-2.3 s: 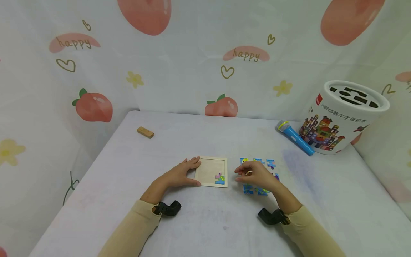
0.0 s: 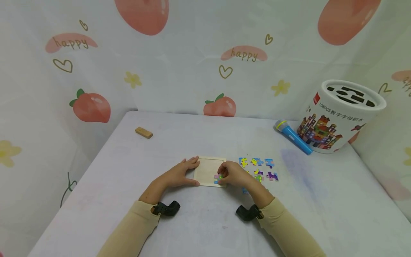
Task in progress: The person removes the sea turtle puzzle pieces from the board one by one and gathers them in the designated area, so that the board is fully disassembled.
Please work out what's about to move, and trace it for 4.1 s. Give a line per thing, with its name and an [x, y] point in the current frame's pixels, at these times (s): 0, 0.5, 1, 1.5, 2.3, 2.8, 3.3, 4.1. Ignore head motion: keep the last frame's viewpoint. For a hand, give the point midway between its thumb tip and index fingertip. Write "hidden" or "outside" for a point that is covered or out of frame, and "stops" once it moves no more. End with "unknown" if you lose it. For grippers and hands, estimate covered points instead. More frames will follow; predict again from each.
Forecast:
pink, green and blue corner puzzle piece: [218, 179] [218, 179] [219, 179] [226, 178] [247, 181] [264, 184] [276, 191] hidden
right hand: [216, 180] [216, 180] [217, 176] [226, 175] [248, 177] [263, 181] [275, 187] unknown

